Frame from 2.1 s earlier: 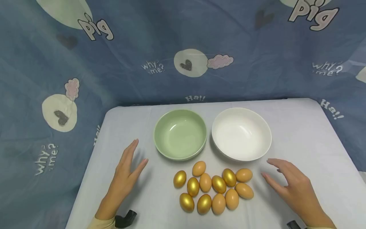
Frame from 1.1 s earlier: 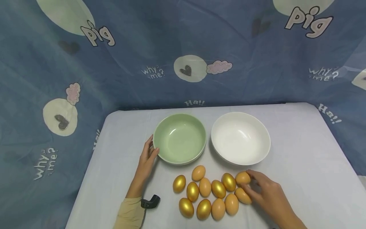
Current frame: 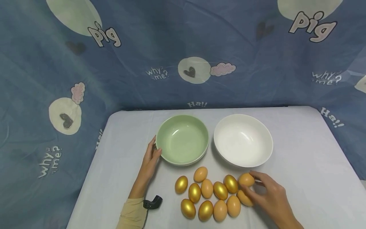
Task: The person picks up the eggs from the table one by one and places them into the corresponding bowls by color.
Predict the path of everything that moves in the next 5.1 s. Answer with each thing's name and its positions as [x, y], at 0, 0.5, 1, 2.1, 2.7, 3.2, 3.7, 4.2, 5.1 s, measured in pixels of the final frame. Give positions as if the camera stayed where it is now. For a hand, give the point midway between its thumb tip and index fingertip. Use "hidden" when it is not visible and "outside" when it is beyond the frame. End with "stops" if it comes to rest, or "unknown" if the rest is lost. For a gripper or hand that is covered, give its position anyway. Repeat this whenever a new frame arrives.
brown egg: [246, 180] [240, 187] [226, 178] [188, 149] [174, 142] [168, 140] [163, 139] [158, 142] [173, 144]
right hand: [240, 180] [235, 186] [220, 177] [185, 147] [173, 138] [167, 136] [163, 135] [160, 138] [159, 132]

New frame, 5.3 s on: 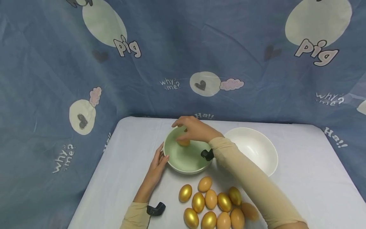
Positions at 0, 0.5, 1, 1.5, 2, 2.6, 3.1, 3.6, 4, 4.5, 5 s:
brown egg: [249, 211] [249, 211] [249, 211] [249, 211] [249, 211] [249, 211] [250, 212] [250, 212] [251, 210] [250, 203] [247, 194]
right hand: [169, 133] [181, 138] [197, 153] [216, 171] [231, 193] [238, 205] [240, 209] [239, 210] [241, 209] [241, 202] [237, 194]

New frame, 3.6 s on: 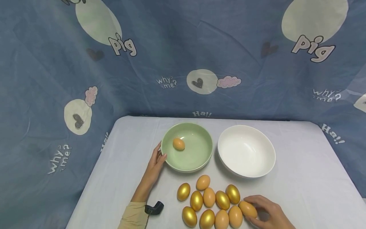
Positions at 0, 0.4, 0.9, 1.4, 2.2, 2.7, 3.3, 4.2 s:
brown egg: [248, 209] [248, 207] [248, 200] [244, 192] [232, 175] [223, 163] [215, 148] [197, 138]
right hand: [237, 208] [239, 207] [239, 199] [235, 191] [224, 175] [215, 163] [207, 149] [189, 139]

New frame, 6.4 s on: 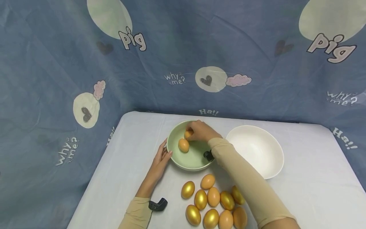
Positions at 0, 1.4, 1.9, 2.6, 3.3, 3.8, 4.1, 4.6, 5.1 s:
right hand: [182, 135] [188, 136] [195, 147] [209, 169] [219, 191] [227, 205] [226, 211] [224, 219] [225, 219]

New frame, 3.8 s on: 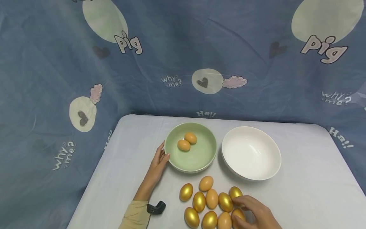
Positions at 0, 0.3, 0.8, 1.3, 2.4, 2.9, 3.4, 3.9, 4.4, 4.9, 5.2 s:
brown egg: [238, 218] [239, 219] [238, 222] [238, 223] [236, 212] [231, 202] [225, 189] [217, 176] [209, 163] [203, 152] [197, 147]
right hand: [225, 207] [225, 213] [223, 221] [224, 221] [222, 211] [218, 200] [213, 189] [205, 175] [198, 165] [193, 153] [187, 147]

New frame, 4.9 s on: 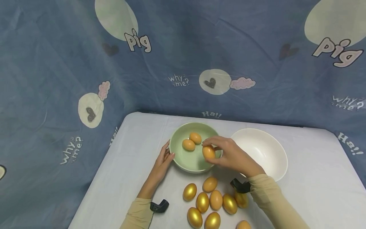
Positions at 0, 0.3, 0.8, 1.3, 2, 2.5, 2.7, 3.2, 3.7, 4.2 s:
brown egg: [209, 153] [204, 147] [196, 139] [190, 134] [188, 134] [188, 139] [188, 141] stops
right hand: [198, 153] [193, 147] [186, 140] [181, 134] [178, 135] [179, 140] [180, 142] [180, 141] [182, 141] [186, 144]

